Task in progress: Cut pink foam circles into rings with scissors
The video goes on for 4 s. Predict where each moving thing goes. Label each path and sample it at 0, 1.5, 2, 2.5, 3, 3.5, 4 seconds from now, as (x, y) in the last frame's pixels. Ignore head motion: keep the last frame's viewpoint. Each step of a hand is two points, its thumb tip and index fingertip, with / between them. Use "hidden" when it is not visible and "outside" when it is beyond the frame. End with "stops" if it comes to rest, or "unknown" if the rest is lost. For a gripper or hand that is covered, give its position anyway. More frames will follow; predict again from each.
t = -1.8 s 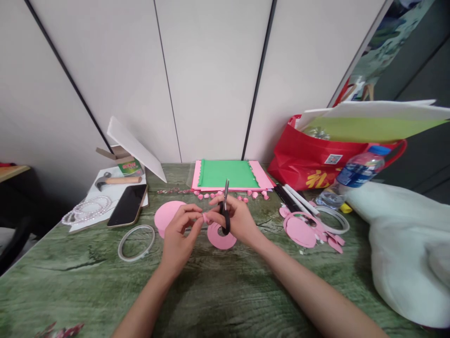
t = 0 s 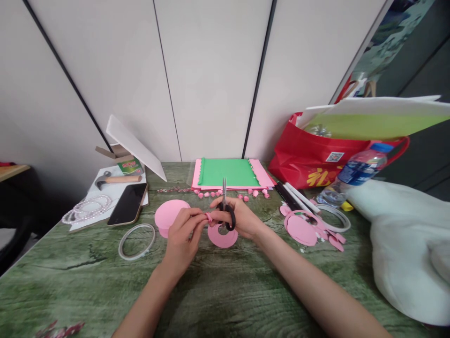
black-handled scissors: (225, 206) (226, 207) (230, 201) (232, 182) (227, 177) (220, 187) (224, 180)
small rolled pink rose: (209, 218) (210, 215) (216, 208) hidden hidden hidden hidden
left hand: (204, 220)/(211, 220) (208, 219)/(209, 214) (208, 219)/(209, 209) (197, 215)/(200, 211) stops
right hand: (211, 215)/(212, 207) (210, 219)/(215, 208) (217, 201)/(220, 198) (231, 184)/(231, 180) (225, 182)/(225, 178) (218, 190)/(216, 186) (221, 186)/(221, 184)

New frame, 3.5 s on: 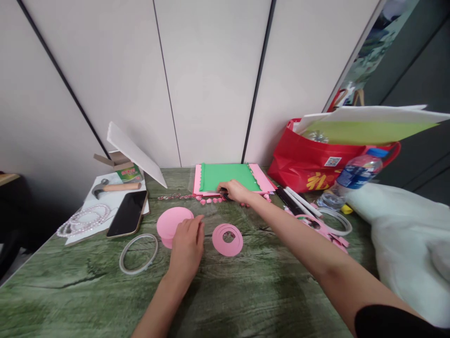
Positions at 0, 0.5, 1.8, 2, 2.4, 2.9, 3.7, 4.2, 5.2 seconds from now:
black-handled scissors: (223, 192) (227, 186) (225, 184) (222, 189) (208, 187) (194, 195) (205, 190) (212, 187) (206, 192)
right hand: (220, 196)/(218, 192) (224, 192)/(223, 189) (225, 189)/(224, 184) (223, 193)/(222, 187) (207, 192)/(206, 187) (195, 197)/(194, 193) unknown

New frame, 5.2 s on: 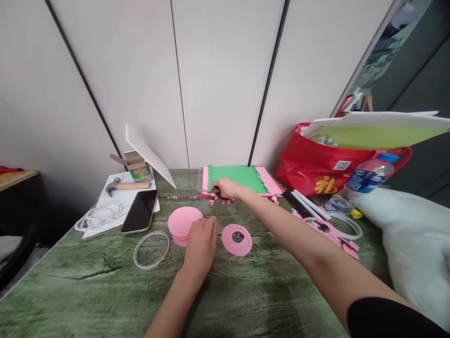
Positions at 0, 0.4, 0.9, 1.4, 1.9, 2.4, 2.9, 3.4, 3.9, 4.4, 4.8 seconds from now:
black-handled scissors: (215, 192) (214, 195) (212, 196) (215, 182) (272, 185) (266, 194) (256, 191) (270, 181) (273, 191) (272, 191) (269, 194)
right hand: (214, 196)/(213, 193) (215, 201)/(215, 199) (213, 202)/(213, 201) (216, 186)/(214, 183) (270, 188)/(269, 183) (265, 198)/(266, 193) (260, 194)/(255, 190) (272, 188)/(266, 181) (273, 193)/(273, 189) (272, 193)/(273, 188) (270, 196)/(269, 190)

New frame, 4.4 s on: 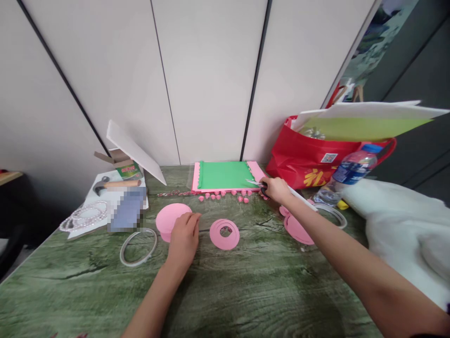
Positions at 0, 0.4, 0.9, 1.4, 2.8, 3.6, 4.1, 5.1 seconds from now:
black-handled scissors: (261, 186) (258, 189) (260, 189) (265, 195) (223, 239) (255, 235) (232, 251) (242, 244)
spiral-cut pink foam ring: (224, 234) (224, 234) (224, 234) (224, 234) (222, 235) (243, 238) (244, 234) (244, 234)
pink foam circle: (174, 217) (174, 217) (174, 217) (174, 217) (173, 218) (173, 218) (189, 201) (219, 219)
left hand: (196, 221)/(202, 217) (196, 221)/(202, 216) (196, 222)/(202, 216) (191, 223)/(196, 219) (181, 224)/(186, 225) (177, 222)/(181, 224) (187, 215)/(185, 213) (220, 224)/(220, 242)
right hand: (261, 188)/(263, 183) (259, 191)/(258, 185) (260, 193)/(260, 186) (268, 198)/(267, 192) (217, 242)/(212, 229) (240, 237)/(239, 221) (216, 278)/(221, 245) (226, 248)/(230, 234)

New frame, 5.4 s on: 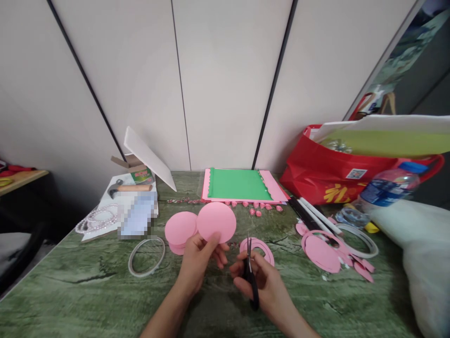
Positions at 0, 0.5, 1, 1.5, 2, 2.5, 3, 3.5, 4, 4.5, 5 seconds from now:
pink foam circle: (217, 223) (217, 223) (212, 221) (221, 227) (224, 233) (224, 237) (225, 238) (227, 238) stops
left hand: (223, 234)/(228, 249) (225, 235)/(227, 250) (222, 233)/(227, 247) (227, 236)/(232, 259) (234, 243)/(236, 262) (237, 247)/(237, 268) (237, 248)/(237, 267) (240, 250)/(240, 272) (240, 250)/(240, 272) (240, 253)/(238, 277) (241, 252)/(238, 276)
right hand: (233, 281)/(239, 261) (233, 291)/(235, 266) (234, 285)/(233, 257) (235, 285)/(236, 260) (237, 283)/(238, 262) (239, 278)/(239, 264) (238, 277)/(240, 266) (242, 281)/(242, 269) stops

